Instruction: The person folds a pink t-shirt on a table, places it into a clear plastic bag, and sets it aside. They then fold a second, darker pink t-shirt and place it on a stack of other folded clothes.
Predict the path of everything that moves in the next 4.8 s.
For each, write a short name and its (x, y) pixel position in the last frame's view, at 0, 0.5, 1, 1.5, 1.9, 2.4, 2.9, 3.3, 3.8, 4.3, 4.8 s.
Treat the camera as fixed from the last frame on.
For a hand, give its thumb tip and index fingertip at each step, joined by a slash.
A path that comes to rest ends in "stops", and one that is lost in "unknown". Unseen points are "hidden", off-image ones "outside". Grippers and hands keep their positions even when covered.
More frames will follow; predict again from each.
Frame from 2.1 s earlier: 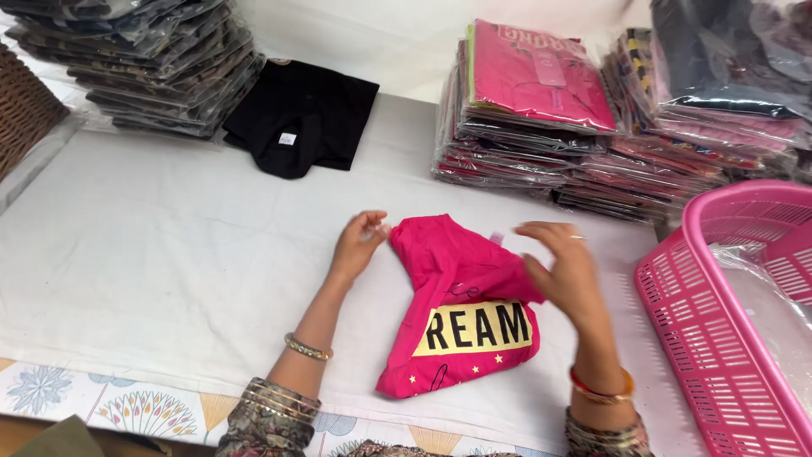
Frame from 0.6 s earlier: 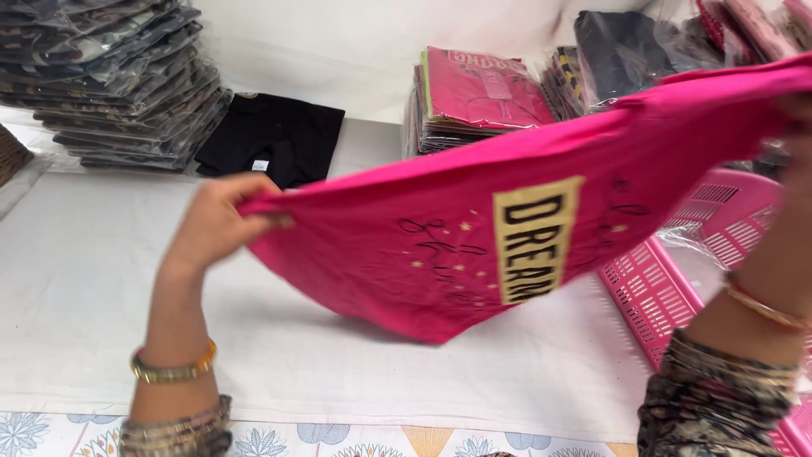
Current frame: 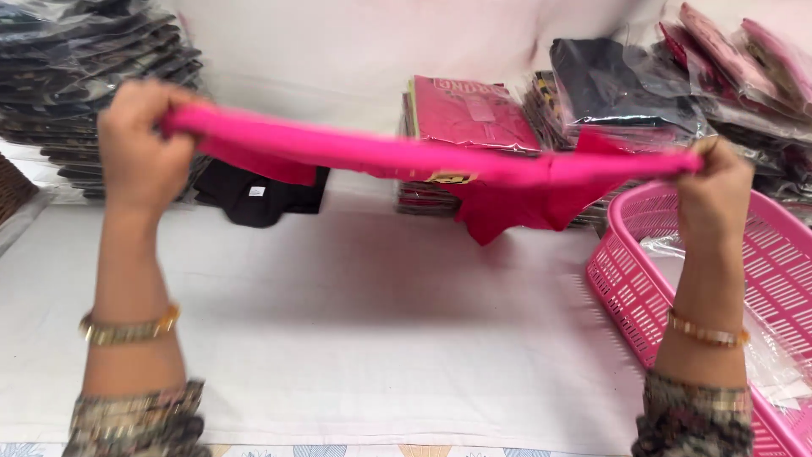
pink printed t-shirt: (438, 165) (380, 320) (383, 318) (388, 293) (378, 287) (391, 292) (383, 296) (383, 296) (383, 296) (383, 296) (377, 306)
left hand: (181, 121)/(201, 113) (219, 379)/(227, 366) (214, 389)/(224, 379) (237, 318)/(226, 288) (236, 358)/(226, 316) (219, 376)/(225, 346) (386, 389)/(398, 342) (290, 374)/(278, 329) (418, 400)/(431, 353) (296, 296)/(282, 259) (286, 260)/(287, 241)
right hand: (671, 174)/(686, 163) (562, 413)/(556, 399) (528, 390)/(527, 352) (529, 305)/(530, 277) (538, 381)/(538, 350) (589, 357)/(583, 350) (446, 396)/(436, 342) (502, 381)/(504, 335) (474, 331)/(477, 289) (500, 254)/(509, 239) (476, 248)/(484, 230)

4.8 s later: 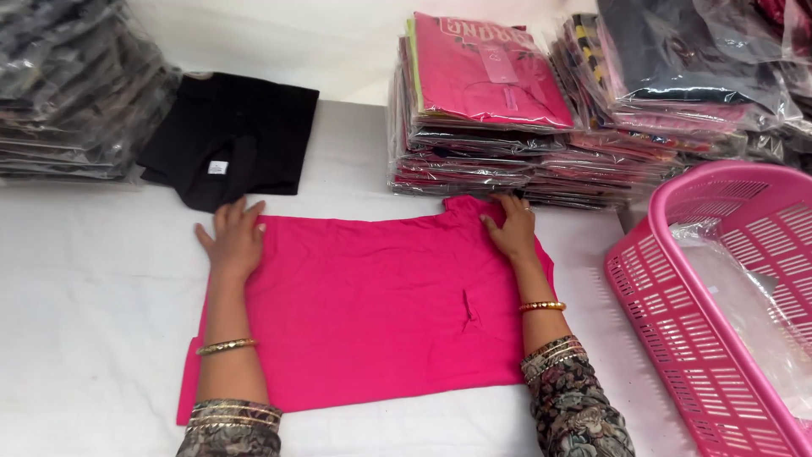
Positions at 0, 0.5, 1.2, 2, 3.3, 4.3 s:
pink printed t-shirt: (378, 307) (365, 308) (372, 314) (380, 326) (379, 333) (379, 333)
left hand: (265, 230)/(264, 208) (258, 233)/(259, 229) (250, 234)/(236, 223) (194, 287)/(214, 277) (338, 296)/(335, 258) (491, 353)/(513, 341)
right hand: (482, 216)/(492, 195) (515, 247)/(513, 240) (515, 273)/(515, 256) (551, 307)/(542, 307) (471, 289)/(474, 254) (520, 271)/(518, 247)

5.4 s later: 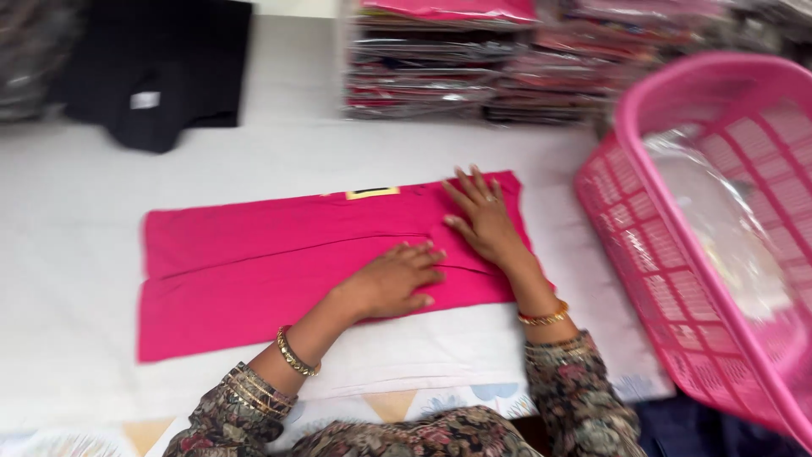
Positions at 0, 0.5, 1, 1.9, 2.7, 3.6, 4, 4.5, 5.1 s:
pink printed t-shirt: (340, 263) (340, 263) (340, 263) (340, 263) (362, 267) (391, 255) (388, 254) (365, 267) (330, 273)
left hand: (430, 300)/(443, 277) (260, 236)/(242, 198) (322, 243)/(305, 198) (151, 260)/(112, 253) (201, 249)/(161, 202) (358, 333)/(330, 271) (365, 340)/(358, 294) (304, 344)/(255, 290) (167, 376)/(163, 337)
right hand: (446, 217)/(444, 182) (456, 219)/(460, 181) (424, 235)/(424, 190) (488, 220)/(498, 184) (486, 223)/(494, 188) (464, 215)/(468, 186) (299, 199)/(290, 159) (247, 178)/(238, 158) (179, 225)/(140, 210)

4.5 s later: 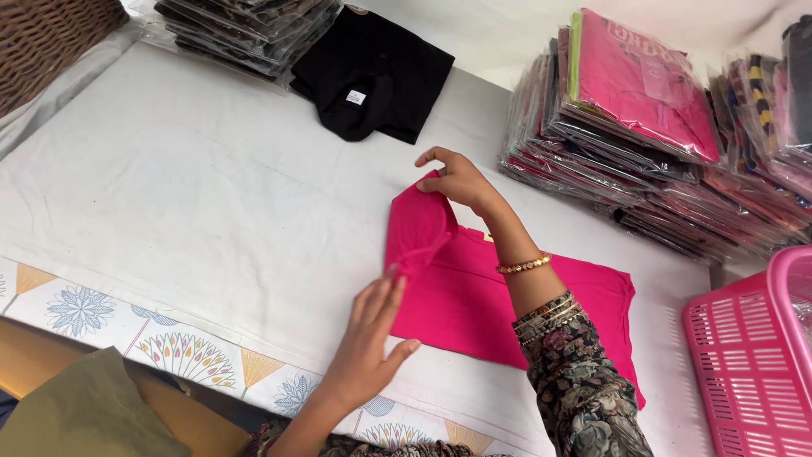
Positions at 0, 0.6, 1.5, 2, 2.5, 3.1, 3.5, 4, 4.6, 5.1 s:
pink printed t-shirt: (495, 302) (469, 293) (479, 297) (485, 299) (488, 303) (518, 305) (536, 305) (542, 319) stops
left hand: (424, 343)/(403, 278) (306, 316)/(303, 282) (363, 340)/(357, 297) (385, 338)/(378, 305) (351, 305)/(345, 275) (435, 326)/(450, 267) (565, 367)/(620, 329) (627, 399)/(676, 373) (631, 271)/(644, 257) (645, 275)/(642, 265)
right hand: (421, 186)/(418, 168) (343, 198)/(322, 174) (377, 197)/(348, 187) (387, 209)/(362, 189) (381, 212)/(363, 199) (465, 206)/(461, 201) (593, 251)/(588, 245) (642, 289)/(638, 282) (652, 356)/(660, 343) (645, 380)/(658, 360)

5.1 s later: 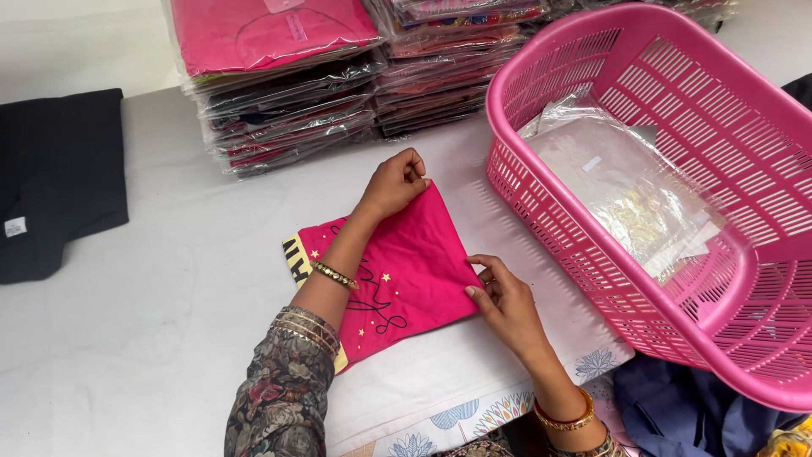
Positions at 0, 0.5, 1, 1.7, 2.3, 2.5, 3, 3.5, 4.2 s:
pink printed t-shirt: (387, 273) (391, 272) (374, 249) (288, 268) (292, 255) (298, 261) (304, 263) (286, 262) (283, 259)
left hand: (428, 182)/(420, 175) (437, 197)/(428, 165) (298, 197)/(307, 130) (241, 327)/(253, 314) (206, 221)/(207, 212) (219, 222)/(218, 206) (226, 225)/(214, 201) (235, 311)/(227, 276) (234, 325)/(228, 295)
right hand: (465, 288)/(467, 261) (461, 297)/(481, 259) (471, 257)/(482, 205) (389, 287)/(377, 286) (319, 176)/(325, 161) (318, 182)/(322, 163) (328, 178)/(333, 162) (349, 266)/(348, 232) (357, 282)/(356, 258)

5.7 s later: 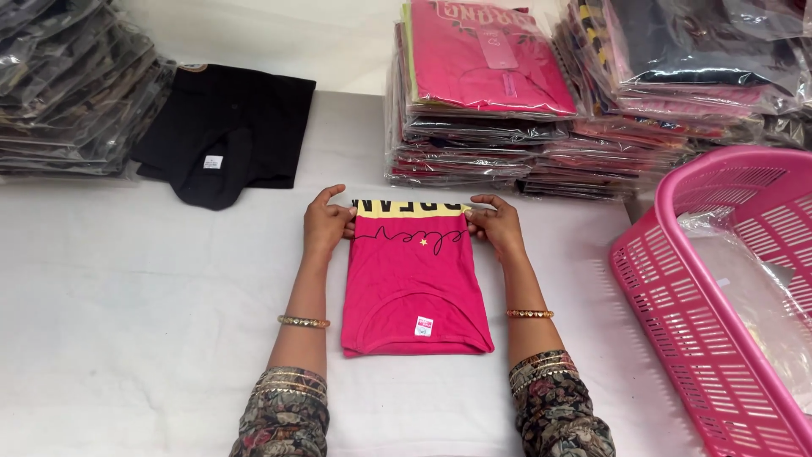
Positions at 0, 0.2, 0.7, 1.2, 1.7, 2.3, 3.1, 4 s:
left hand: (355, 210)/(345, 188) (355, 207)/(345, 182) (352, 203)/(342, 179) (353, 233)/(339, 204) (362, 257)/(342, 227) (362, 285)/(356, 245) (349, 313)/(345, 277) (453, 320)/(455, 270)
right hand: (470, 211)/(474, 198) (467, 211)/(475, 195) (474, 206)/(484, 190) (469, 235)/(477, 213) (473, 261)/(477, 241) (477, 292)/(481, 264) (490, 312)/(488, 297) (444, 251)/(446, 219)

